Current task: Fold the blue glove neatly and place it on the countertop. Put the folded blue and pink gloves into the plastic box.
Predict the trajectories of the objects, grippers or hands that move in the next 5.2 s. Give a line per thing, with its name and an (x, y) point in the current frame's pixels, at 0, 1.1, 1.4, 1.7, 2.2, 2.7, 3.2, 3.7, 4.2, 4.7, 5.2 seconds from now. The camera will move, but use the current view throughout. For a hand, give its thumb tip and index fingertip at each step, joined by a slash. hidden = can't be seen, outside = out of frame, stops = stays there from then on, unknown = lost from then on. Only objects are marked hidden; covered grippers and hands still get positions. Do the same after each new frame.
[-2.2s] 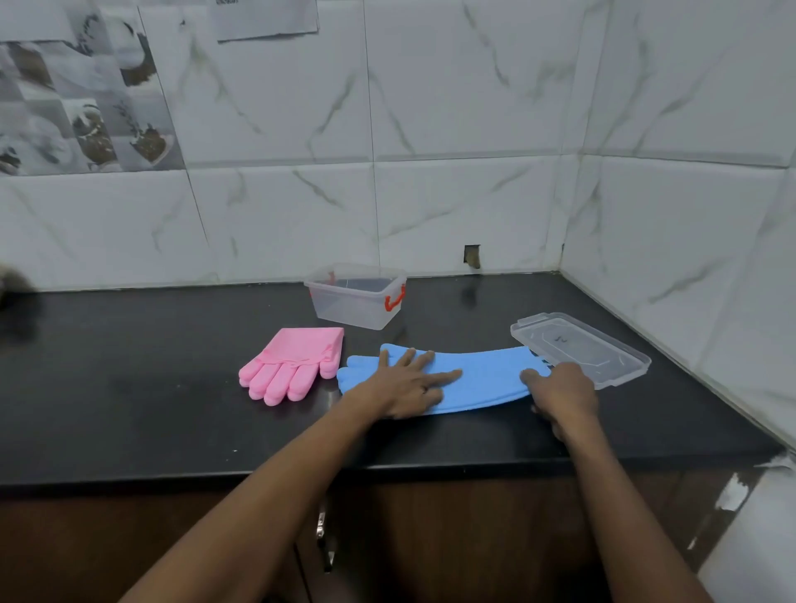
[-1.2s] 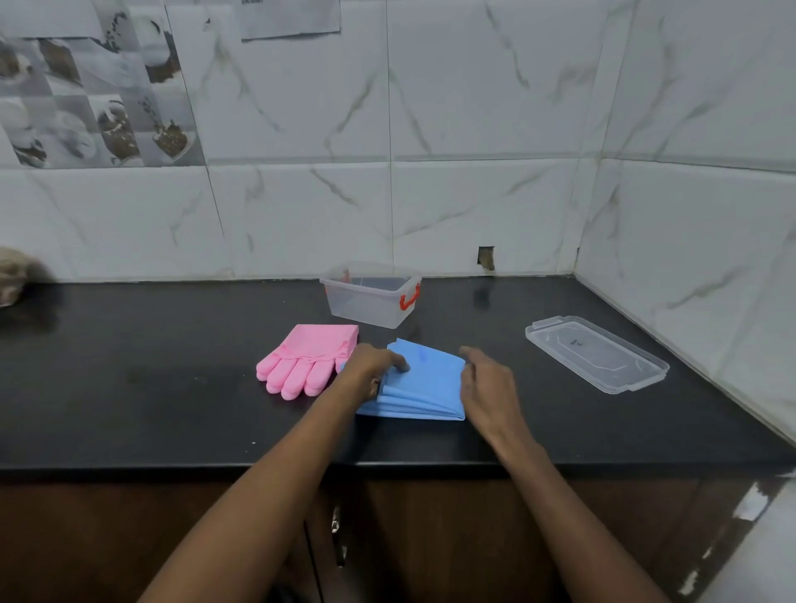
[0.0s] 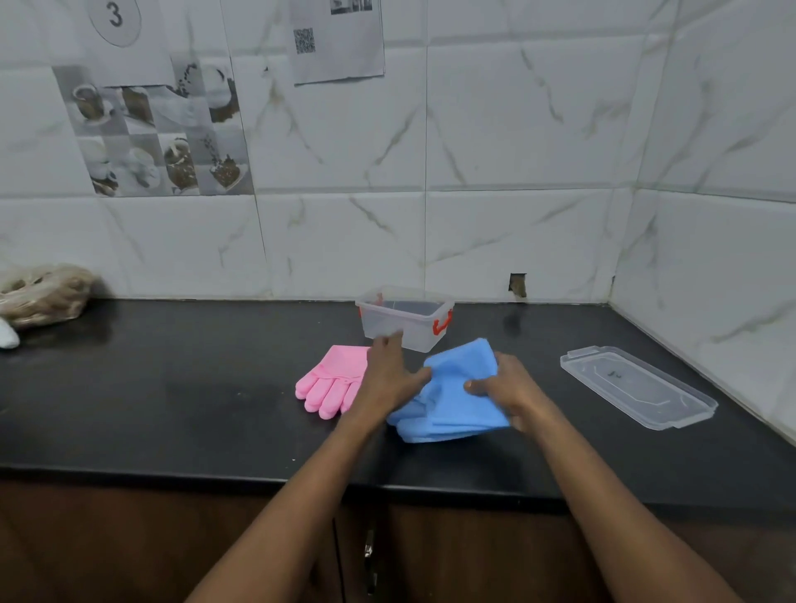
blue rubber gloves: (450, 395) (349, 365) (351, 366) (351, 366) (351, 366) (351, 366) (351, 366) (347, 372) (346, 371) (340, 323) (476, 277)
clear plastic box with red latches: (407, 320) (407, 320) (407, 320) (409, 319) (418, 318) (477, 356) stops
left hand: (431, 369)/(401, 335) (342, 367)/(330, 386) (343, 362)/(322, 343) (351, 318)/(365, 306) (402, 310)/(413, 309) (476, 361)/(490, 351) (440, 317)/(445, 309) (354, 348)/(365, 343) (356, 355)/(361, 347) (336, 293)/(350, 284) (435, 266)/(445, 262)
right hand: (465, 388)/(465, 364) (491, 399)/(494, 391) (507, 405)/(509, 398) (536, 392)/(535, 389) (563, 392)/(552, 391) (585, 387)/(569, 384) (583, 390)/(571, 385) (586, 388)/(567, 385) (584, 390)/(567, 387) (578, 385)/(562, 380) (557, 248)/(501, 261)

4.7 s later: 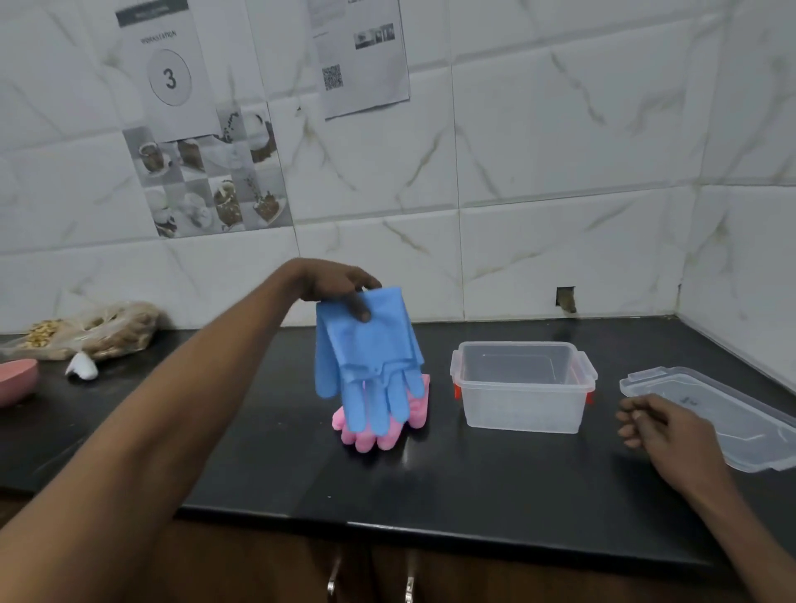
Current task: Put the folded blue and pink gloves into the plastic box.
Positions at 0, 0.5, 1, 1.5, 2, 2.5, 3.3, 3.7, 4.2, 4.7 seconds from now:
blue rubber gloves: (369, 354) (510, 307) (521, 339) (524, 369) (524, 386) (510, 380) (512, 385) (512, 380) (504, 388) (504, 400)
left hand: (367, 322)/(380, 312) (467, 289)/(477, 284) (494, 351)/(481, 346) (482, 346)/(475, 339) (494, 374)/(490, 366) (468, 376)/(480, 363) (474, 388)/(467, 384) (469, 382)/(473, 381) (471, 394)/(480, 382) (420, 337)/(428, 333)
right hand: (642, 417)/(622, 411) (601, 267)/(538, 281) (556, 340)/(552, 326) (538, 369)/(552, 350) (541, 384)/(548, 372) (544, 373)/(537, 370) (552, 376)/(544, 372) (544, 366)/(540, 366) (536, 386)/(519, 372) (525, 358)/(523, 356)

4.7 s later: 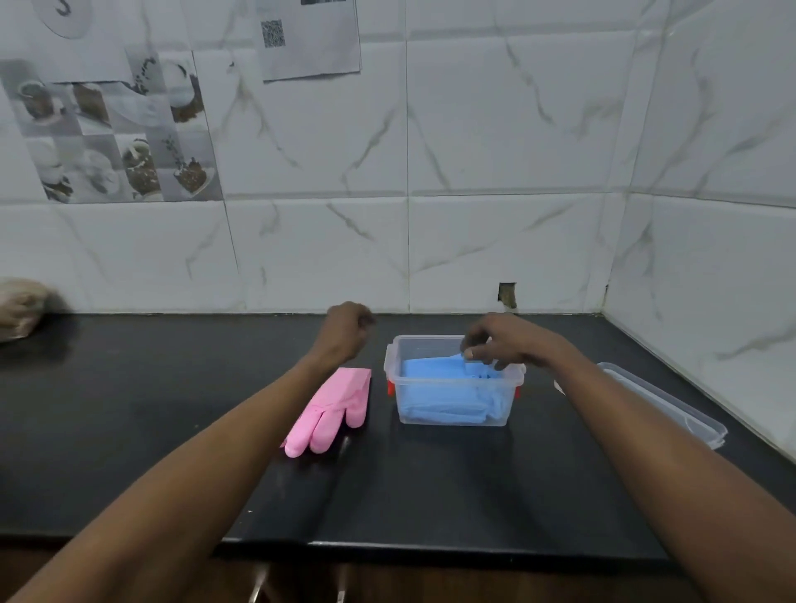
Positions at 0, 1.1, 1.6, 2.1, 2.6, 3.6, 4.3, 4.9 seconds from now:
pink rubber gloves: (331, 408) (315, 404) (294, 336) (391, 279) (452, 342) (459, 373) (461, 384) (461, 387)
left hand: (362, 331)/(371, 326) (301, 400)/(302, 402) (290, 313)/(309, 290) (312, 237)/(368, 265) (412, 337)/(410, 334) (407, 355)/(438, 317) (423, 353)/(424, 342) (422, 347)/(426, 342)
right hand: (469, 354)/(467, 352) (578, 327)/(562, 330) (386, 298)/(404, 270) (439, 251)/(420, 230) (498, 347)/(488, 342) (492, 369)/(491, 364) (502, 371)/(487, 328) (461, 381)/(446, 364)

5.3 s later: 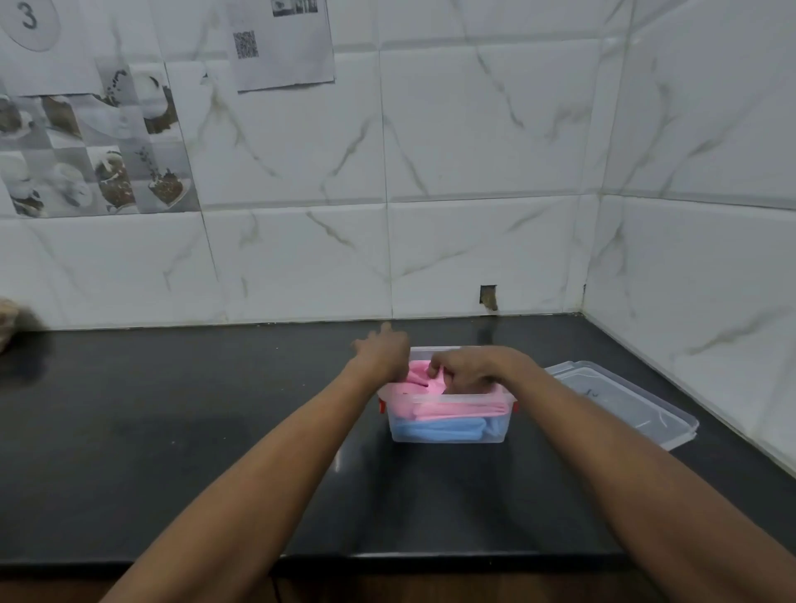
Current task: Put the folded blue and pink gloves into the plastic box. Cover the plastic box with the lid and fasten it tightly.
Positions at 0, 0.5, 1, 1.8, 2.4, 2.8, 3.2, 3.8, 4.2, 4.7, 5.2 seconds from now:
pink rubber gloves: (435, 392) (451, 387) (452, 388) (429, 390) (427, 394) (426, 387) stops
clear plastic lid: (626, 403) (626, 403) (626, 403) (626, 403) (626, 403) (626, 403) (614, 405) (556, 355) (494, 302) (431, 345) (423, 375)
left hand: (401, 368)/(402, 349) (413, 377)/(412, 379) (443, 390)/(444, 363) (422, 380)/(409, 382) (404, 392)/(422, 370) (400, 355)/(404, 346) (361, 362)/(366, 373) (331, 366)/(324, 356) (425, 273)/(418, 253) (379, 322)/(355, 331) (380, 355)/(357, 363)
right hand: (446, 396)/(430, 377) (487, 392)/(476, 370) (481, 392)/(477, 376) (462, 393)/(459, 375) (472, 383)/(465, 385) (472, 367)/(463, 364) (597, 432)/(606, 423) (663, 372)/(649, 367) (555, 272)/(541, 281) (493, 337)/(503, 354) (496, 356)/(502, 363)

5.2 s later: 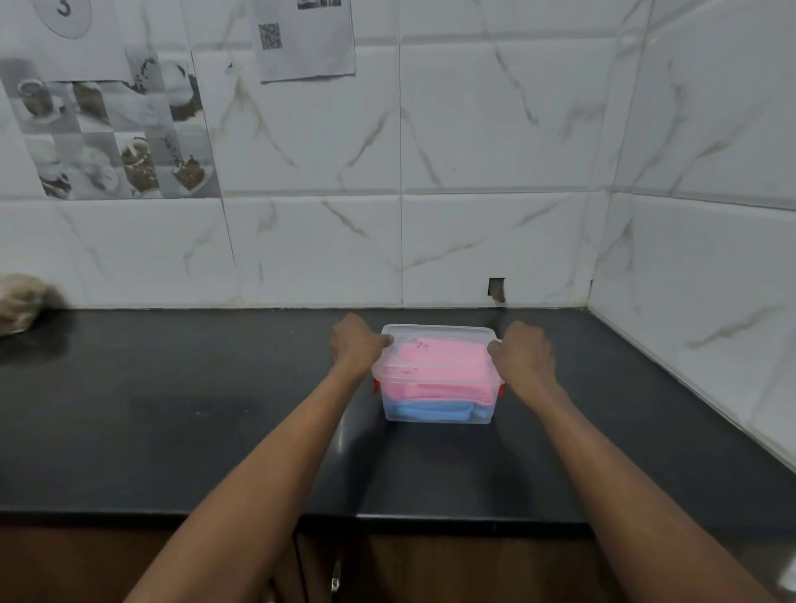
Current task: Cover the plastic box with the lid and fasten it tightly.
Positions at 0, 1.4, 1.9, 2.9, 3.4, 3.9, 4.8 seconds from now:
clear plastic box with red latches: (439, 382) (432, 381) (431, 381) (432, 381) (431, 381) (436, 383) (424, 319)
clear plastic lid: (439, 352) (432, 355) (430, 354) (432, 354) (432, 356) (435, 356) (424, 298)
left hand: (394, 339)/(371, 346) (388, 347)/(379, 372) (387, 348)/(383, 363) (367, 365)/(377, 361) (377, 344)/(374, 345) (402, 346)/(382, 317) (387, 330)/(397, 308)
right hand: (504, 342)/(509, 349) (481, 349)/(487, 362) (492, 347)/(495, 356) (491, 348)/(492, 355) (494, 345)/(494, 356) (488, 329)/(504, 311) (458, 318)/(448, 305)

